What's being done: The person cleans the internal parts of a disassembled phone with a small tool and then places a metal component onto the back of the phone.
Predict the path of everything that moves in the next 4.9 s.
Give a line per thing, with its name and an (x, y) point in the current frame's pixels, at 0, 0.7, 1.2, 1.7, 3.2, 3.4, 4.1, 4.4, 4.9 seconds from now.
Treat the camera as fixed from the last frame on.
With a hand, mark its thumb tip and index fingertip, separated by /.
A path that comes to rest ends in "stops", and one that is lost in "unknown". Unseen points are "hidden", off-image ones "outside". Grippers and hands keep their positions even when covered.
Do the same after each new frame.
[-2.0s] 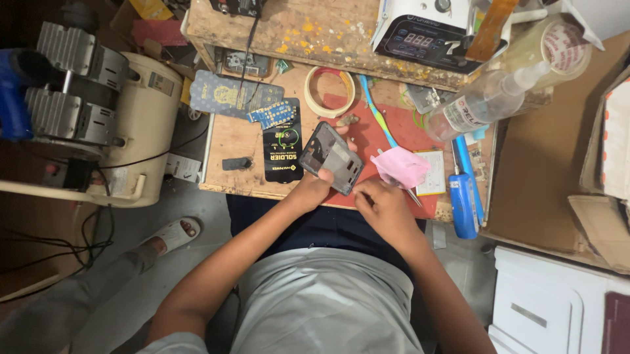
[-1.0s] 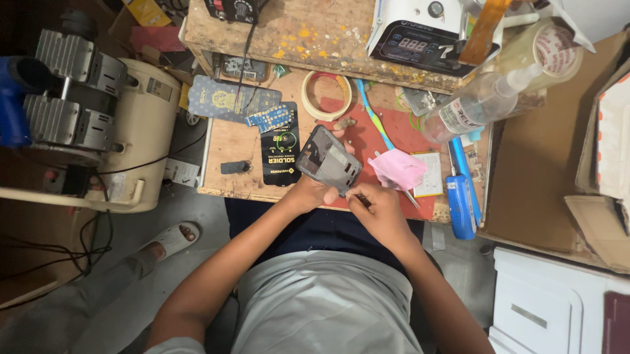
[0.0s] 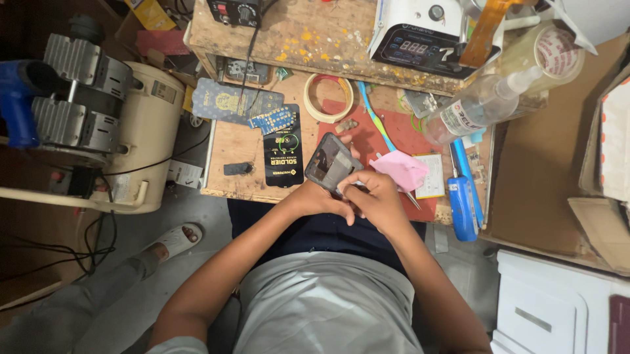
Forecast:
grey disassembled phone frame: (333, 165) (343, 187) (340, 187) (338, 190) (345, 180) (344, 185) stops
small thin scraping tool: (358, 187) (347, 204) (344, 176) hidden (376, 157) (370, 167) (381, 160) (384, 160) (374, 169)
left hand: (352, 217)/(351, 152) (324, 149)/(357, 158) (323, 150)/(362, 172) (333, 153)/(364, 176) (343, 142)/(375, 166) (346, 150)/(375, 174) (347, 153)/(375, 180) (348, 153)/(377, 183) (347, 152)/(375, 178)
right hand: (347, 189)/(342, 189) (336, 202)/(335, 193) (345, 181)/(343, 172) (353, 165)/(355, 158) (369, 151)/(369, 144) (362, 161)/(364, 154) (370, 156)/(370, 149) (373, 152)/(374, 147) (365, 160)/(365, 153)

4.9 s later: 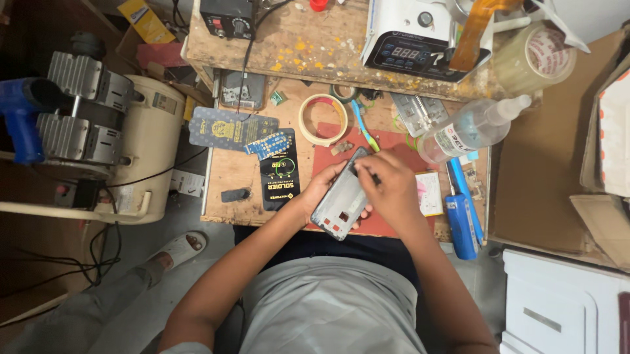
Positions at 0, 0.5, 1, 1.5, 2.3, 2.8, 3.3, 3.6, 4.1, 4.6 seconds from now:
small thin scraping tool: (370, 175) (376, 169) (383, 163) (378, 167) (382, 166) (385, 163) (384, 160) (385, 158) (385, 164) (372, 178)
right hand: (360, 166)/(361, 160) (370, 159)/(370, 153) (371, 158)/(371, 152) (368, 158)/(370, 152) (370, 155)/(372, 153) (372, 151)/(370, 152) (372, 153)/(368, 153) (372, 152)/(367, 153) (371, 156)/(369, 154) (361, 173)/(361, 167)

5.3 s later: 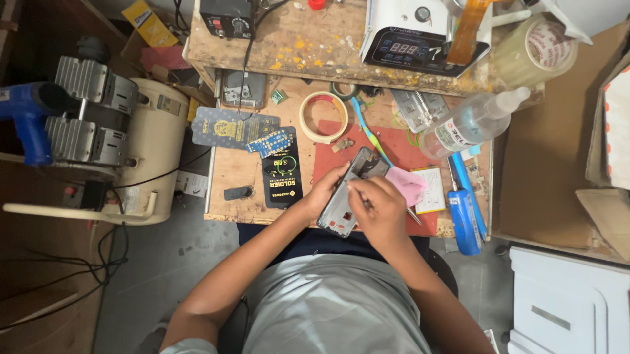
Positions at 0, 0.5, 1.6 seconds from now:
small thin scraping tool: (362, 198) (339, 229) hidden
left hand: (344, 168)/(365, 183) (343, 165)/(367, 180) (351, 178)/(355, 171)
right hand: (350, 191)/(352, 186) (330, 224)/(329, 217) (406, 213)/(406, 210)

